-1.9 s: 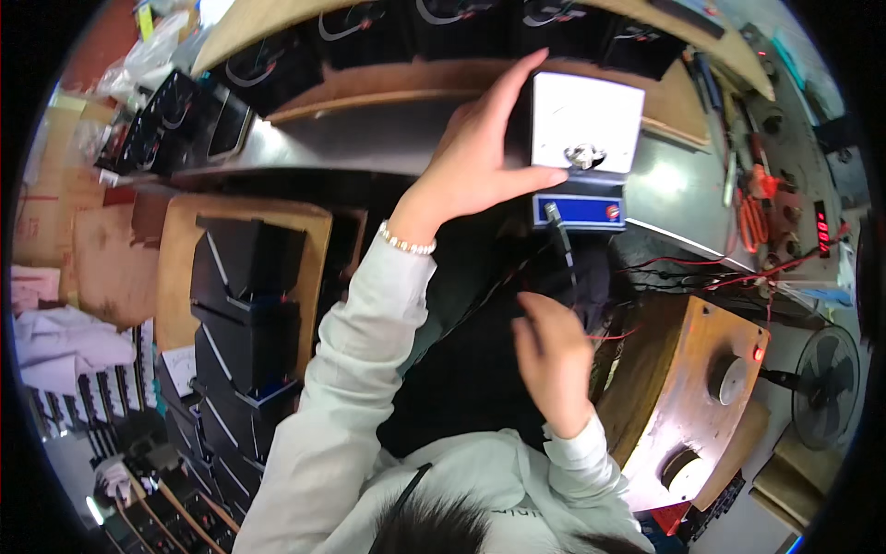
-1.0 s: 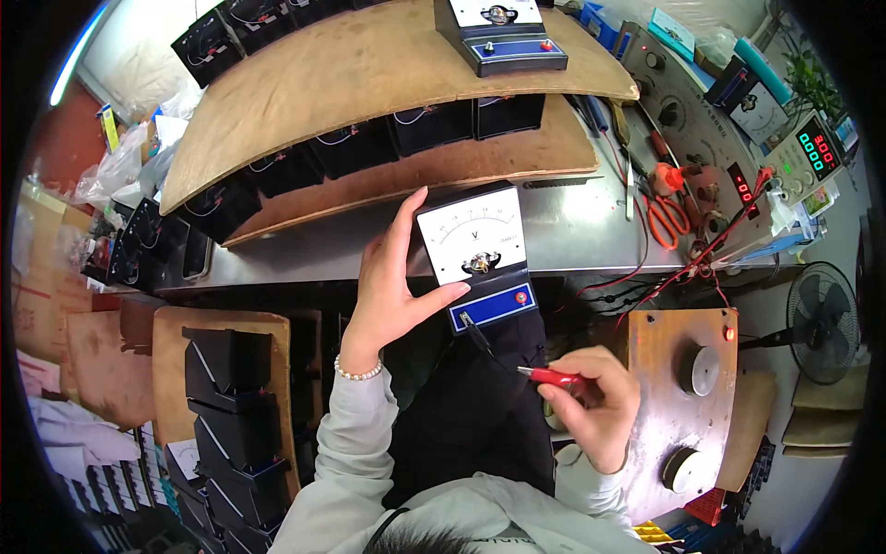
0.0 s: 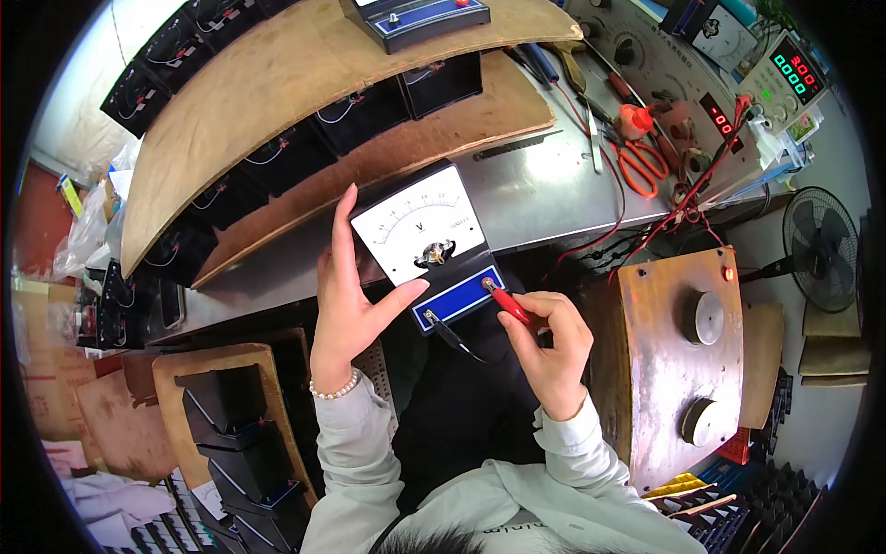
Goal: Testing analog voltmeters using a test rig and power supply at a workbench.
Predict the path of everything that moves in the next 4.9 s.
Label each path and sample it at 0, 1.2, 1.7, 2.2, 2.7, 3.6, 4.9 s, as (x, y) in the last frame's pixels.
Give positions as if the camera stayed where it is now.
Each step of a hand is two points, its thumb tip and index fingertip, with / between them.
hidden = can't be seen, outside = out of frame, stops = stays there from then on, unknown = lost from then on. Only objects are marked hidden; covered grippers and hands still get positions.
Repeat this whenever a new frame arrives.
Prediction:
analog voltmeter with white dial and blue panel: (431, 248) (459, 279) (493, 321) (498, 335) (485, 308) (487, 316) (430, 343)
red alligator clip test lead: (508, 303) (526, 376) (508, 437) (498, 450) (502, 421) hidden (463, 442)
black alligator clip test lead: (443, 331) (438, 379) (426, 414) (419, 423) hidden hidden hidden
left hand: (427, 279)/(354, 184) (443, 306)/(360, 198) (464, 346)/(477, 300) (473, 357)/(453, 249) (419, 392)/(404, 246) (392, 358)/(424, 285) (380, 324)/(439, 275)
right hand: (501, 316)/(521, 301) (531, 340)/(522, 353) (526, 422)/(504, 383) (528, 445)/(505, 398) (506, 404)/(513, 373) (508, 420)/(519, 384) (530, 372)/(516, 356)

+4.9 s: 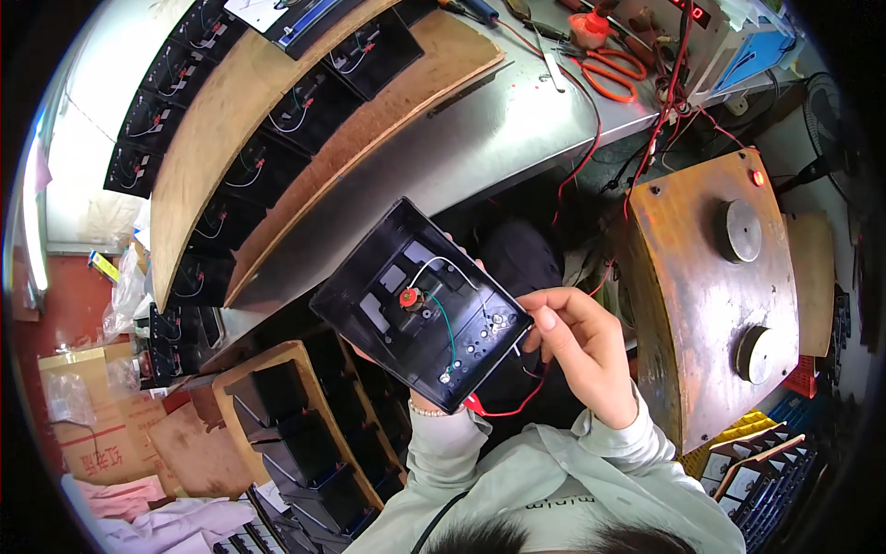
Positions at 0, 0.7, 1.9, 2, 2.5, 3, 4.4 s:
analog voltmeter with white dial and blue panel: (421, 305) (664, 252) (751, 268) (750, 267) (743, 274) (742, 275) (425, 193)
red alligator clip test lead: (472, 403) hidden hidden hidden hidden hidden (503, 233)
left hand: (372, 296)/(417, 236) (673, 335)/(667, 243) (714, 272)/(769, 242) (713, 271)/(768, 243) (707, 266)/(766, 257) (705, 267)/(763, 256) (430, 225)/(353, 152)
right hand: (532, 319)/(519, 304) (680, 325)/(667, 312) (692, 354)/(680, 349) (692, 355)/(680, 350) (691, 354)/(679, 351) (691, 354)/(679, 351) (499, 223)/(522, 189)

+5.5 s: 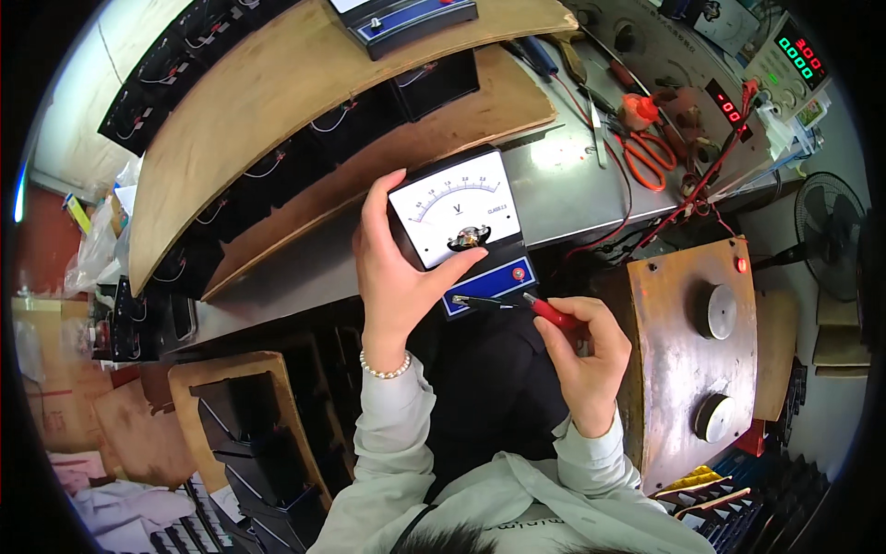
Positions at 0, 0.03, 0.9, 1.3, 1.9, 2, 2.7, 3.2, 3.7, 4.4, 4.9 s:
analog voltmeter with white dial and blue panel: (465, 231) (464, 232) (463, 231) (460, 231) (459, 230) (459, 230) (462, 230) (466, 224) (581, 100) stops
analog voltmeter with white dial and blue panel: (401, 17) (401, 17) (401, 17) (401, 17) (401, 17) (401, 17) (401, 17) (401, 17) (401, 17) (386, 13) (485, 227)
red alligator clip test lead: (551, 313) (552, 313) (531, 293) (530, 294) (530, 294) (531, 295) (501, 311) (537, 376) (566, 378) (564, 354) (533, 346)
black alligator clip test lead: (479, 303) (477, 304) (478, 308) (476, 309) (476, 309) (476, 309) (471, 305) (514, 355) (548, 362) (547, 343) (510, 324)
left hand: (478, 254)/(397, 176) (478, 251)/(399, 175) (456, 261)/(395, 168) (455, 264)/(389, 166) unknown
right hand: (538, 320)/(551, 303) (540, 319)/(553, 302) (523, 301)/(540, 291) (523, 307)/(543, 290) (520, 307)/(540, 291) (519, 304)/(540, 291) (494, 321)/(508, 301) (506, 366)/(524, 360) (545, 374)/(557, 363) (547, 356)/(561, 345) (503, 338)/(523, 332)

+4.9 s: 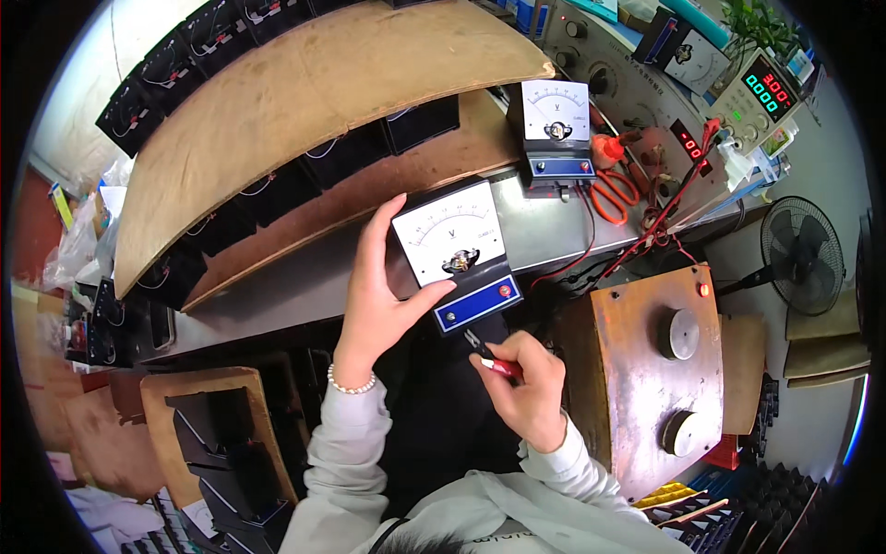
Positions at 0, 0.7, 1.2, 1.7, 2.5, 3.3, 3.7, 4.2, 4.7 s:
analog voltmeter with white dial and blue panel: (458, 258) (453, 260) (462, 272) (470, 283) (692, 426) (689, 424) (692, 427) (706, 425) (440, 272)
red alligator clip test lead: (503, 368) (530, 320) (518, 308) hidden hidden hidden hidden hidden hidden
black alligator clip test lead: (480, 348) (461, 335) hidden hidden hidden hidden hidden hidden hidden
right hand: (473, 361)/(493, 355) (511, 322)/(530, 322) (513, 311)/(532, 313) (462, 347)/(543, 266) (675, 419)/(711, 446) (672, 417)/(711, 444) (673, 418)/(710, 444) (678, 416)/(720, 434) (446, 333)/(506, 242)

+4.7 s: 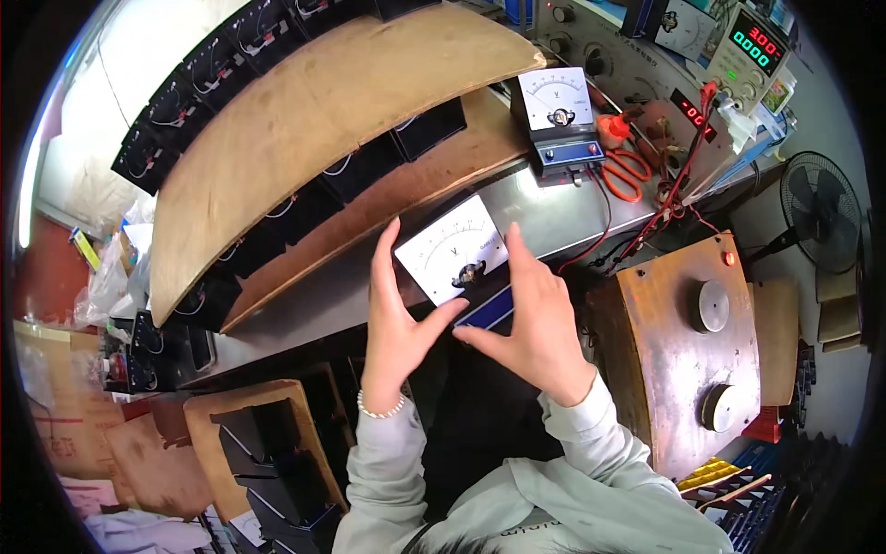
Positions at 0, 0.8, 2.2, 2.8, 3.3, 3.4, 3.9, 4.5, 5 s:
analog voltmeter with white dial and blue panel: (461, 267) (474, 274) (664, 291) (467, 260) (466, 258) (463, 258) (466, 262) (480, 269) (477, 256)
red alligator clip test lead: hidden hidden hidden (524, 312) (524, 303) (519, 306) (533, 305) (555, 316) (530, 357)
black alligator clip test lead: hidden hidden hidden (479, 331) (482, 328) (476, 328) (487, 331) (497, 335) (508, 340)
left hand: (462, 302)/(394, 222) (479, 309)/(404, 242) (493, 414)/(477, 370) (463, 294)/(395, 202) (466, 290)/(390, 201) (460, 289)/(384, 194) (468, 292)/(390, 205) (477, 298)/(404, 217) (478, 283)/(398, 204)
right hand: (472, 325)/(518, 230) (477, 340)/(526, 239) (614, 313)/(693, 280) (514, 324)/(540, 279) (520, 317)/(532, 297) (516, 325)/(529, 307) (525, 314)/(542, 308) (549, 323)/(565, 320) (509, 352)/(522, 342)

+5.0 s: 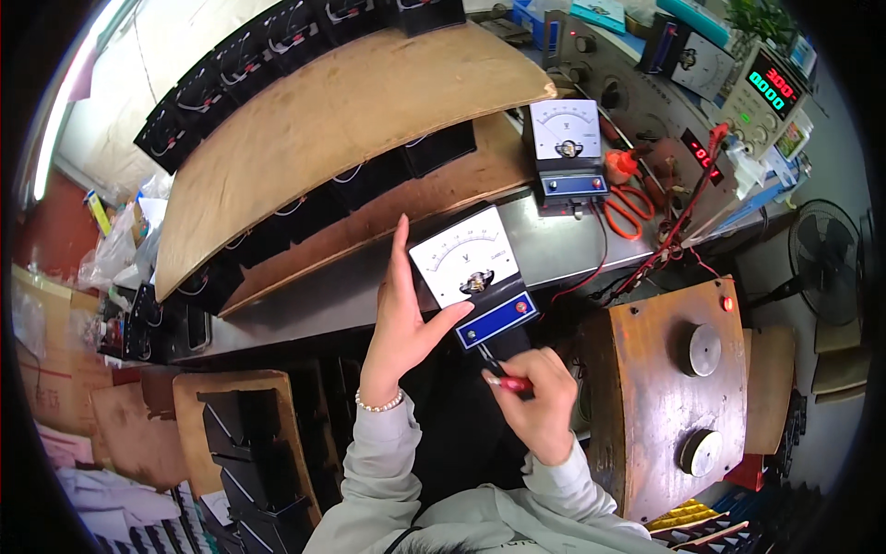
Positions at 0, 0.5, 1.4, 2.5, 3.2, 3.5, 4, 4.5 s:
analog voltmeter with white dial and blue panel: (472, 278) (456, 308) (214, 481) hidden hidden hidden hidden hidden
analog voltmeter with white dial and blue panel: (431, 14) (431, 14) (431, 14) outside (422, 253) (431, 259) (468, 272) (466, 275)
red alligator clip test lead: (512, 384) (530, 389) (541, 367) (599, 403) (573, 420) (534, 412) (479, 373) (465, 362)
black alligator clip test lead: (493, 364) (508, 376) (520, 357) (590, 386) (565, 402) (516, 393) (467, 350) (458, 343)
left hand: (470, 305)/(402, 219) (449, 342)/(382, 284) (188, 486)/(186, 474) (411, 1)/outside (447, 329)/(440, 297) (423, 281)/(359, 204) (456, 297)/(409, 208) (457, 302)/(408, 209)
right hand: (493, 376)/(507, 368) (507, 394)/(518, 383) (521, 368)/(530, 362) (587, 395)/(600, 391) (558, 415)/(573, 404) (513, 406)/(528, 396) (473, 362)/(481, 358) (464, 362)/(477, 359)

